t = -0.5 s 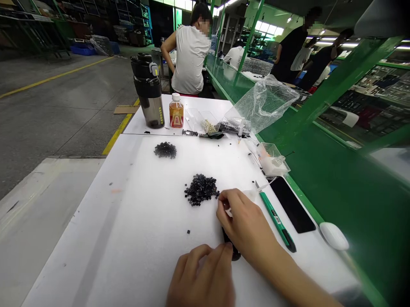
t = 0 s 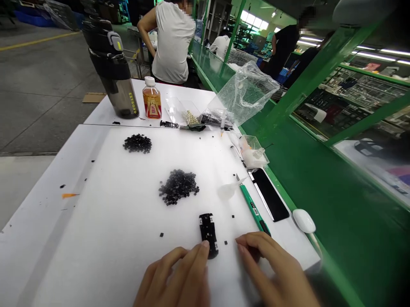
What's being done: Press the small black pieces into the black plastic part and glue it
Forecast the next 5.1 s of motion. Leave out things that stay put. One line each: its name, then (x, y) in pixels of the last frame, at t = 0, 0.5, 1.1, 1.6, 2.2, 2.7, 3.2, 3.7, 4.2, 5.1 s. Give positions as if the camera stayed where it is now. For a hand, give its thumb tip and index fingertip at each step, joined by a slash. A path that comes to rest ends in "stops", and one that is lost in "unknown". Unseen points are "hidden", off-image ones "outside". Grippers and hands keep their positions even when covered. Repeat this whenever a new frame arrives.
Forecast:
small black square piece: (225, 243) (224, 245) hidden hidden hidden (219, 245) (211, 263) (206, 265) (203, 285) (203, 285)
right hand: (246, 244)/(238, 244) (232, 246)/(225, 251) (230, 268)/(206, 257) (222, 272)/(202, 259) (225, 280)/(206, 259) (220, 247)/(220, 250) (225, 265)/(215, 271) (217, 271)/(205, 268) (221, 267)/(214, 278) (215, 283)/(205, 289)

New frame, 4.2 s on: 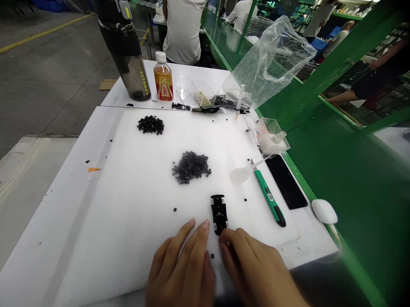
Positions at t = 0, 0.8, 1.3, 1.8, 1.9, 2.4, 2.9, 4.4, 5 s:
small black square piece: (212, 256) (212, 256) (212, 256) (214, 255) (220, 237) (206, 233) hidden (230, 231) (227, 236)
left hand: (199, 250)/(207, 228) (196, 251)/(204, 229) (197, 251)/(206, 231) (198, 249)/(207, 223) (199, 247)/(210, 215) (198, 242)/(208, 207) (198, 243)/(211, 211) (200, 243)/(214, 214) (197, 244)/(213, 214)
right hand: (231, 243)/(223, 252) (224, 255)/(215, 259) unknown

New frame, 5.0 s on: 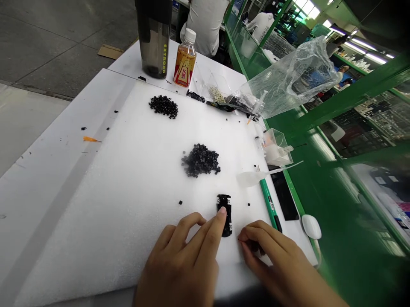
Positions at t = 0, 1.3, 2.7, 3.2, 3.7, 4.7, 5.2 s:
white glue bottle with long nozzle: (247, 178) (247, 178) (247, 178) (247, 178) (274, 189) (282, 227) (283, 227)
left hand: (201, 242)/(225, 214) (209, 235)/(229, 211) (204, 240)/(218, 208) (203, 243)/(223, 217) (202, 244)/(226, 233) (203, 242)/(227, 234) (204, 241)/(228, 234)
right hand: (249, 241)/(239, 242) (262, 250)/(244, 248) (242, 256)/(217, 239) (256, 230)/(251, 229) (286, 180)/(273, 174) (283, 202)/(282, 235) (280, 202)/(276, 228)

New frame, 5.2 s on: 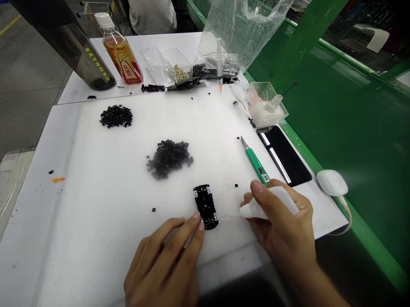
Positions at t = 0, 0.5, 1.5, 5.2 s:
white glue bottle with long nozzle: (271, 204) (277, 201) (220, 144) (220, 144)
right hand: (253, 180)/(262, 208) (261, 181)/(274, 206) (290, 90)/(291, 72) unknown

